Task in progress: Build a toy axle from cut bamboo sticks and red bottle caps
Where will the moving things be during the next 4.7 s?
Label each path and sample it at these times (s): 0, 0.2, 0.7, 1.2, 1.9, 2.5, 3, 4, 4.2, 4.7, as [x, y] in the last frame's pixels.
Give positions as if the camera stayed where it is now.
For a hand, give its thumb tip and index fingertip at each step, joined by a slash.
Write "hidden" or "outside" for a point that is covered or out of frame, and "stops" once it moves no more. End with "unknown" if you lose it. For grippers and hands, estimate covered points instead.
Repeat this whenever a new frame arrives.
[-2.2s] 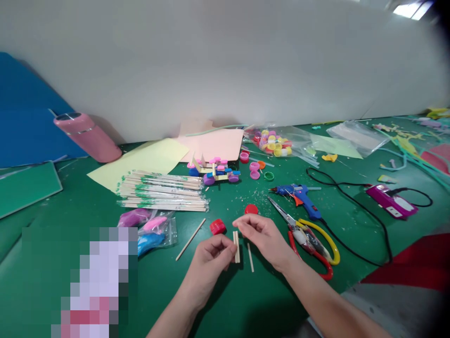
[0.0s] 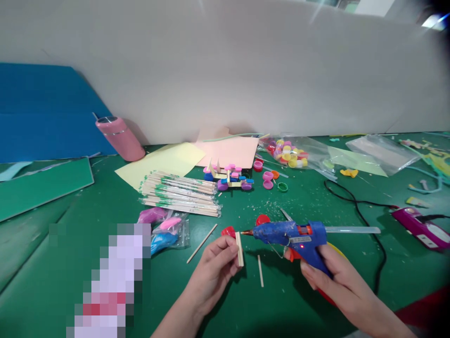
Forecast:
blue hot glue gun: [299, 239] [299, 239] [299, 240] [300, 241] [301, 243] [300, 243] [300, 245] [302, 250] [300, 246] [301, 246]
right hand: [304, 263]/[294, 255] [304, 262]/[297, 259] [303, 265]/[302, 270] [304, 265]/[297, 259] [307, 267]/[294, 252] [304, 266]/[293, 249] [305, 270]/[296, 261] [309, 274]/[295, 258] [307, 270]/[296, 260] [306, 271]/[296, 262]

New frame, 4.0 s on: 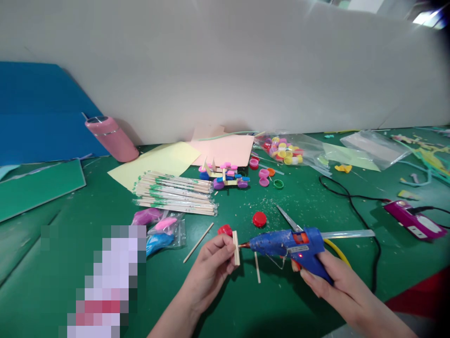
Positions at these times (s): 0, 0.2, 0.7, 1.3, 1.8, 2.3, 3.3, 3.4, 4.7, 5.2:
single short bamboo stick: [257, 267] [257, 267] [257, 267] [257, 267] [257, 267] [257, 267] [257, 267] [257, 267] [257, 267] [247, 267]
blue hot glue gun: [297, 246] [295, 242] [295, 242] [297, 247] [299, 251] [302, 257] [304, 263] [304, 263] [308, 203] [310, 204]
right hand: [304, 269]/[291, 254] [301, 266]/[291, 256] [300, 266]/[291, 258] [303, 271]/[294, 265] [305, 276]/[295, 270] [308, 283]/[297, 278] [310, 291]/[299, 284] [309, 290]/[300, 285] [309, 217]/[308, 213] [257, 266]/[251, 271]

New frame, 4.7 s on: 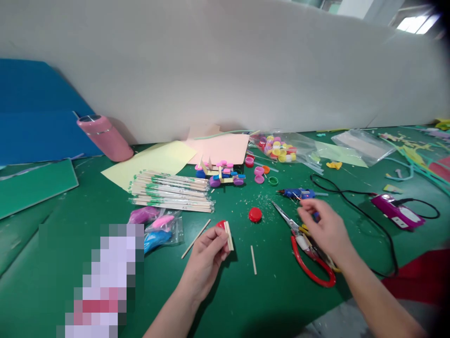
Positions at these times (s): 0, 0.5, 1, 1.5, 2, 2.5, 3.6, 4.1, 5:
bundle of short bamboo sticks: [229, 236] [228, 235] [229, 239] [233, 244] stops
single short bamboo stick: [253, 260] [243, 258] [244, 246] [235, 235] [234, 237] [233, 237] [233, 236] [233, 236] [237, 240]
left hand: [230, 233]/[227, 243] [229, 233]/[226, 244] [230, 235]/[228, 248] [235, 239]/[233, 252] [235, 241]/[232, 253] [235, 241]/[232, 254] [234, 237]/[230, 251] [233, 238]/[230, 251] [237, 241]/[233, 253]
right hand: [301, 211]/[301, 207] [252, 259]/[248, 264] [253, 253]/[250, 257] [236, 233]/[238, 234] [235, 235]/[237, 235] [235, 235]/[236, 236] [234, 239]/[236, 242] [233, 238]/[235, 242] [236, 243]/[239, 251]

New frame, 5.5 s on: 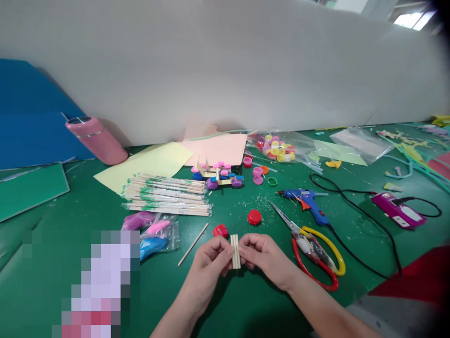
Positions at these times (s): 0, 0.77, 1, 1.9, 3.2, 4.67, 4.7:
bundle of short bamboo sticks: [235, 252] [235, 252] [236, 252] [237, 254] [239, 249] [241, 259] [240, 258]
single short bamboo stick: [238, 252] [238, 251] [239, 252] [240, 254] [240, 249] [245, 259] [244, 257]
left hand: [235, 246]/[232, 260] [236, 245]/[232, 260] [237, 248]/[234, 262] [240, 250]/[236, 263] [240, 251]/[242, 260] [241, 253]/[238, 264] [241, 252]/[237, 263]
right hand: [237, 248]/[239, 257] [239, 245]/[243, 252] [238, 246]/[243, 252] [239, 247]/[243, 253] [239, 239]/[237, 240] [242, 245]/[234, 245] [242, 243]/[233, 243]

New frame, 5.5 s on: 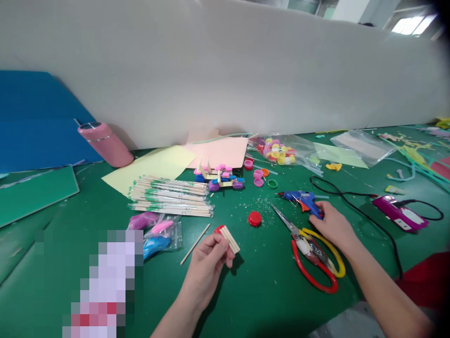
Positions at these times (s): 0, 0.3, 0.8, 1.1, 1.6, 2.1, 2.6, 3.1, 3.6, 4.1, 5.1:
bundle of short bamboo sticks: [229, 240] [225, 237] [220, 233] [221, 234] stops
single short bamboo stick: [232, 238] [228, 235] [222, 230] [223, 231] [223, 232] stops
blue hot glue gun: [304, 201] [311, 192] [282, 234] [282, 236] [280, 238] [281, 237] [278, 240] [282, 237] [281, 238] [279, 240] [283, 238]
left hand: [230, 240]/[228, 250] [226, 236]/[225, 246] [218, 232]/[218, 244] [219, 233]/[219, 243] stops
right hand: [312, 215]/[313, 207] [313, 212]/[312, 210] [294, 262]/[288, 237] [293, 260]/[285, 237] [291, 259]/[285, 242] [292, 260]/[286, 242] [290, 263]/[285, 246] [292, 259]/[286, 242] [292, 261]/[289, 243] [291, 262]/[285, 243] [296, 261]/[290, 240]

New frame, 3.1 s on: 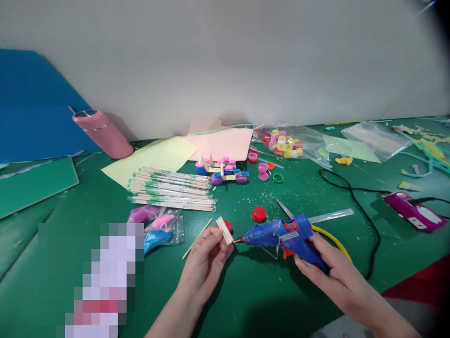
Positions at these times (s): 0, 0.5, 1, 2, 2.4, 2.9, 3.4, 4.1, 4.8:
bundle of short bamboo sticks: [224, 231] [224, 231] [225, 231] [226, 233] [230, 234] [234, 239] [247, 262] [246, 245] [244, 240]
single short bamboo stick: [226, 228] [227, 229] [227, 229] [229, 230] [233, 232] [237, 237] [251, 262] [249, 246] [247, 242]
blue hot glue gun: [290, 236] [289, 236] [287, 238] [291, 237] [310, 217] [320, 201] [327, 203] stops
left hand: [223, 231]/[221, 243] [224, 230]/[221, 244] [224, 230]/[221, 244] [225, 230]/[223, 242] [229, 233]/[227, 246] [236, 239]/[233, 250] [248, 258]/[243, 266] [252, 253]/[251, 264] [250, 251]/[249, 265]
right hand: [300, 258]/[293, 239] [300, 260]/[295, 241] [298, 261]/[292, 241] [303, 260]/[296, 238] [317, 241]/[311, 223] [330, 210]/[332, 204] [250, 246]/[240, 244] [246, 234]/[247, 239] [241, 231]/[250, 244]

